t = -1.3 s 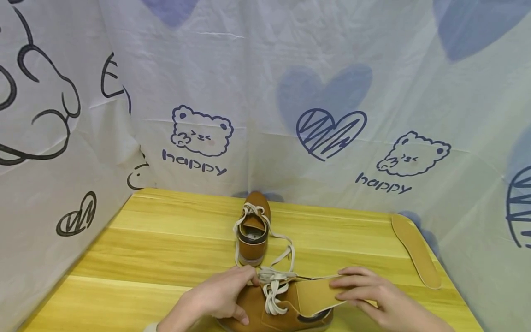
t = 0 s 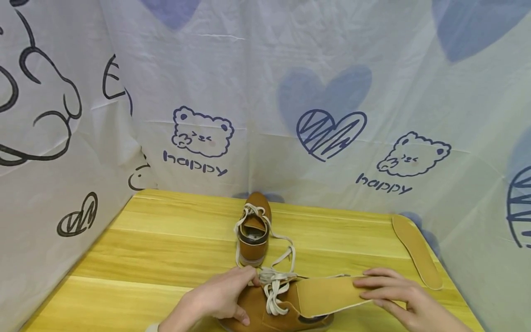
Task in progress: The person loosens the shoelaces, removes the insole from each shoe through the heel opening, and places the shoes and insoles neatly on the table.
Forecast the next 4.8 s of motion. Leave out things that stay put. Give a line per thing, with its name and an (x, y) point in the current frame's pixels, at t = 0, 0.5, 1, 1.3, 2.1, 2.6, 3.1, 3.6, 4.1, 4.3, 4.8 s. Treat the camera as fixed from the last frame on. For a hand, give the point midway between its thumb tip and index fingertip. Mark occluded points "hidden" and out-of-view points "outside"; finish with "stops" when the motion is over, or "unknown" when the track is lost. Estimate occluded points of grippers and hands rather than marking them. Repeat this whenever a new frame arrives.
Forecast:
tan insole: (329, 296) (339, 297) (353, 297) (356, 294) (359, 239) (373, 231) (382, 237) (386, 243) stops
right hand: (357, 292) (371, 292) (383, 296) (386, 295) (371, 253) (379, 240) (385, 244) (382, 253) (378, 255) (377, 254) (380, 246)

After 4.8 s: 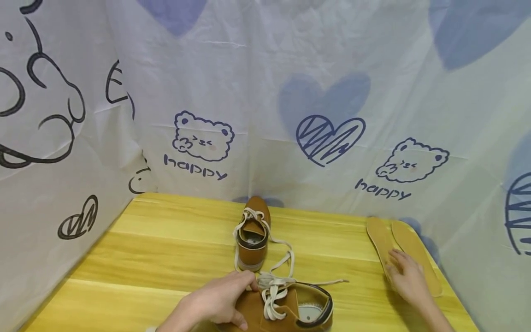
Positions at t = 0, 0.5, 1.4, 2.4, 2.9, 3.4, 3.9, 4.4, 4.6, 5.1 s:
brown shoe with white laces: (275, 312) (275, 313) (275, 312) (268, 313) (252, 310) (230, 299) (216, 288) (206, 274) (204, 268) (204, 248)
left hand: (252, 302) (253, 302) (252, 303) (244, 303) (227, 294) (216, 303) (211, 289) (199, 272) (194, 266) (193, 242)
right hand: (379, 252) (361, 249) (316, 289) (307, 295) (289, 295) (262, 291) (242, 282) (226, 275) (219, 270) (215, 251)

